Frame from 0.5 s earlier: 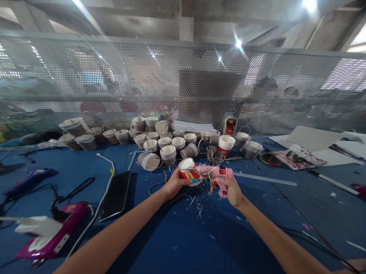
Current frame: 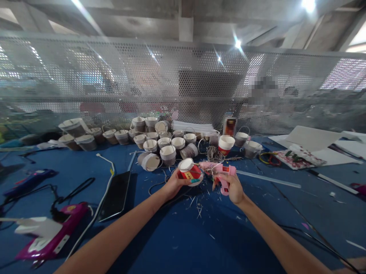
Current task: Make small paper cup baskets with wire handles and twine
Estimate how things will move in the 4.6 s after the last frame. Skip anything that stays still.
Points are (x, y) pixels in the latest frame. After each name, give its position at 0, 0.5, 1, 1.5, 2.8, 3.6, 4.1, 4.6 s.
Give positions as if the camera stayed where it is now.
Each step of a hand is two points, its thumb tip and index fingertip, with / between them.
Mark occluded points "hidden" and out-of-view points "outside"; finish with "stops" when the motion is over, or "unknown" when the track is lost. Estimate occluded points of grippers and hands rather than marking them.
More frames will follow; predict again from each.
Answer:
red and white paper cup: (190, 172) (188, 171) (190, 171) (193, 172) (197, 177) (200, 181) (191, 171) (190, 171)
pink hot glue gun: (222, 173) (233, 158) (255, 177) (251, 175) stops
strand of twine: (156, 185) (156, 185) (156, 185) (204, 177) (211, 167) (210, 170) (211, 164) (209, 166)
left hand: (193, 182)/(191, 167) (192, 179)/(189, 166) (193, 179)/(190, 165) (195, 174)/(193, 168) (196, 182)/(199, 171) (197, 188)/(202, 175) (191, 175)/(191, 166) (194, 176)/(190, 165)
right hand: (218, 174)/(215, 180) (231, 164)/(231, 166) (231, 167)/(234, 159) (203, 179)/(206, 175) (220, 167)/(226, 179) (213, 168)/(217, 178) (224, 163)/(223, 163) unknown

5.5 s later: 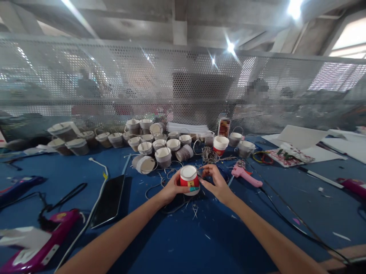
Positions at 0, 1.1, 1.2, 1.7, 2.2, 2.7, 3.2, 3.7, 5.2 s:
red and white paper cup: (190, 180) (189, 180) (190, 180) (192, 185) (190, 180) (189, 178) (190, 181) (192, 185) (195, 187)
strand of twine: (201, 170) (203, 170) (203, 171) (205, 173) (205, 173) (203, 174) (205, 173) (205, 176) (205, 176)
left hand: (191, 190)/(191, 170) (191, 189)/(191, 170) (191, 190)/(191, 171) (192, 196)/(195, 176) (192, 191)/(192, 172) (191, 187)/(191, 171) (191, 192)/(193, 174) (192, 198)/(195, 177) (193, 198)/(198, 177)
right hand: (202, 180)/(203, 169) (212, 167)/(214, 177) (211, 167)/(213, 177) (209, 167)/(210, 177) (216, 167)/(223, 180) (214, 174)/(223, 183) (213, 168)/(221, 179) (210, 168)/(216, 179) (209, 166)/(208, 173)

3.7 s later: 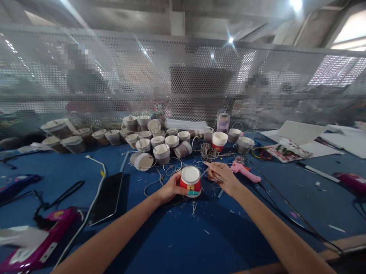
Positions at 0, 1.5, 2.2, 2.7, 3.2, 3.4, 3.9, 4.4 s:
red and white paper cup: (191, 181) (193, 183) (182, 175) (181, 166) (182, 169) (181, 169) (185, 170) (185, 171)
pink hot glue gun: (242, 169) (242, 169) (242, 169) (242, 169) (229, 163) (222, 160) (216, 166) (216, 166)
strand of twine: (204, 173) (204, 173) (191, 172) (174, 203) stops
left hand: (190, 194)/(194, 174) (191, 195)/(196, 174) (181, 180)/(188, 168) (177, 170)/(183, 163) (179, 176)/(183, 161) (181, 176)/(184, 163) (183, 178)/(187, 165) (184, 180)/(189, 167)
right hand: (209, 164)/(215, 175) (208, 163)/(207, 170) (203, 190)/(194, 177) (236, 167)/(241, 161) unknown

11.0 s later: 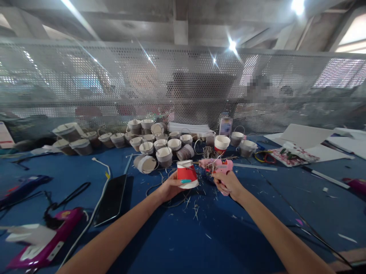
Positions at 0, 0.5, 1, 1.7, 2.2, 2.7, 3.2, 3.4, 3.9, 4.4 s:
red and white paper cup: (187, 174) (186, 174) (186, 174) (187, 175) (185, 174) (187, 173) (192, 178) (192, 177) (194, 180) (195, 183)
pink hot glue gun: (220, 167) (220, 167) (224, 165) (221, 167) (223, 166) (252, 177) stops
strand of twine: (176, 205) (176, 205) (176, 205) (176, 205) (176, 205) (176, 205) (199, 173) (202, 176) (206, 168) (207, 170)
left hand: (183, 183)/(189, 167) (182, 184)/(189, 168) (180, 183)/(189, 168) (178, 182)/(189, 172) (178, 181)/(189, 168) (186, 181)/(189, 169) (190, 187)/(193, 173) (191, 186)/(194, 173) (193, 189)/(196, 174) (194, 192)/(198, 177)
right hand: (212, 174)/(219, 184) (213, 174)/(220, 183) (215, 172)/(222, 181) (213, 175)/(219, 184) (217, 171)/(222, 180) (230, 166)/(235, 160) (202, 177)/(205, 171) (206, 176)/(206, 184) (214, 165)/(212, 173) (212, 165)/(211, 174)

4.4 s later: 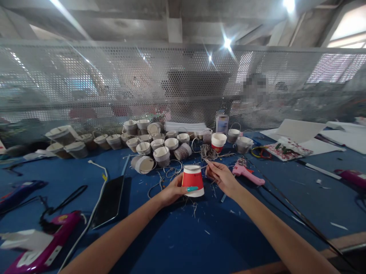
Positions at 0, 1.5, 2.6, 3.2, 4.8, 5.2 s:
red and white paper cup: (193, 181) (193, 186) (191, 186) (192, 189) (183, 176) (184, 176)
pink hot glue gun: (245, 172) (245, 172) (245, 172) (245, 172) (235, 160) (218, 164)
strand of twine: (204, 167) (202, 172) (201, 172) (201, 172) (158, 178) (158, 178)
left hand: (191, 190)/(195, 175) (186, 194)/(198, 183) (187, 191)/(196, 179) (187, 192)/(197, 180) (181, 176)/(189, 170) (182, 177)/(188, 169)
right hand: (209, 163)/(208, 171) (202, 168)/(203, 175) (204, 167)/(206, 178) (200, 169)/(203, 178) (229, 163)/(234, 161) (219, 170)/(215, 174)

